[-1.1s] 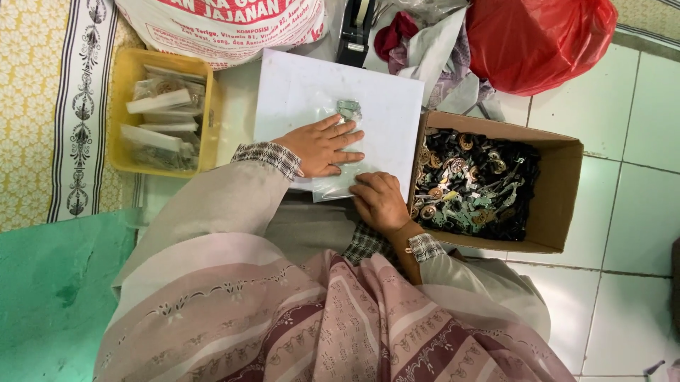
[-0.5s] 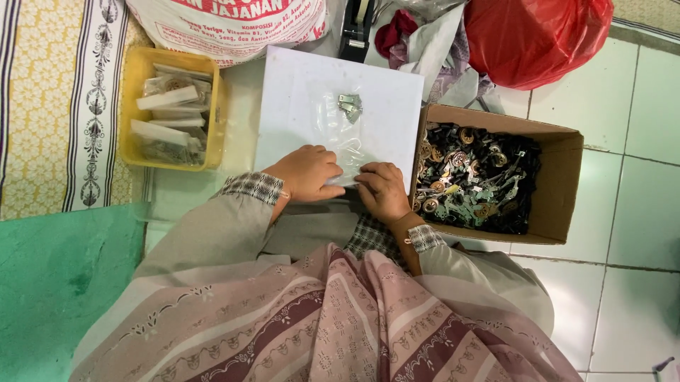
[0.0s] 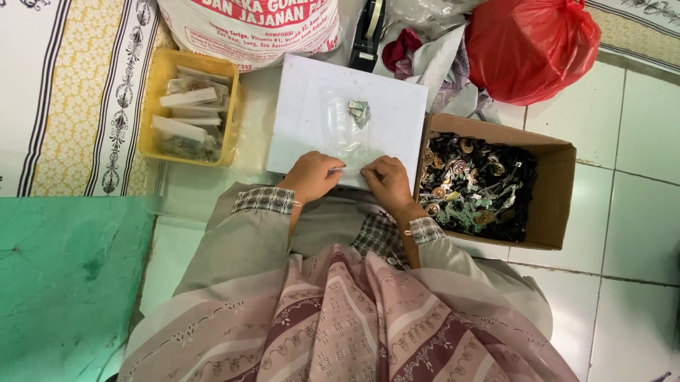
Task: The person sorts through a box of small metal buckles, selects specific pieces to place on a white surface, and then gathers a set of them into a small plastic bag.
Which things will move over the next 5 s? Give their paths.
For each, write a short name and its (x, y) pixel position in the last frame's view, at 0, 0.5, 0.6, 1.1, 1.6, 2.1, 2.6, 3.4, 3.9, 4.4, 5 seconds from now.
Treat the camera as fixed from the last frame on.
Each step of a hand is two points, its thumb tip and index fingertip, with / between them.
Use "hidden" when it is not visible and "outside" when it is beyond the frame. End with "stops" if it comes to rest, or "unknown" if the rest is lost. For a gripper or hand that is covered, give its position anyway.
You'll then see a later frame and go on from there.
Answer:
left hand: (339, 172)/(340, 166) (334, 172)/(335, 163) (333, 171)/(336, 165) (342, 188)/(337, 180) (341, 180)/(339, 174) (332, 163)/(338, 151) (342, 170)/(336, 165) (333, 152)/(336, 138) (336, 150)/(331, 155) (337, 145)/(339, 131) (353, 178)/(349, 144)
right hand: (364, 171)/(364, 171) (363, 173)/(368, 166) (363, 173)/(368, 165) (358, 184)/(361, 168) (363, 174)/(360, 168) (365, 161)/(368, 154) (353, 172)/(357, 160) (360, 151)/(361, 146) (356, 158)/(355, 149) (360, 144)/(361, 136) (357, 138)/(360, 131)

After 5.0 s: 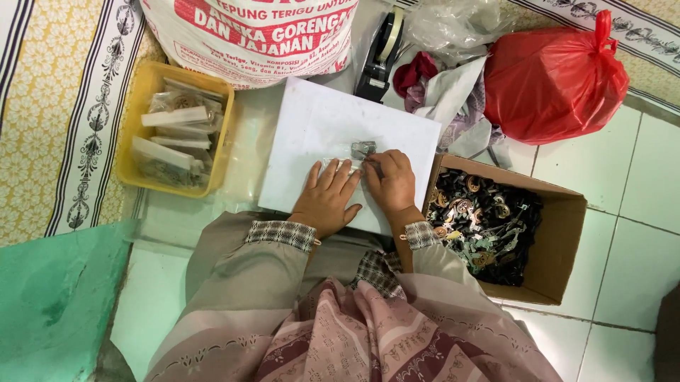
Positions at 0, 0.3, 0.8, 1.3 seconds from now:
right hand: (366, 164)/(371, 158) (368, 163)/(374, 156) (400, 89)/(403, 84) (385, 80)/(387, 83)

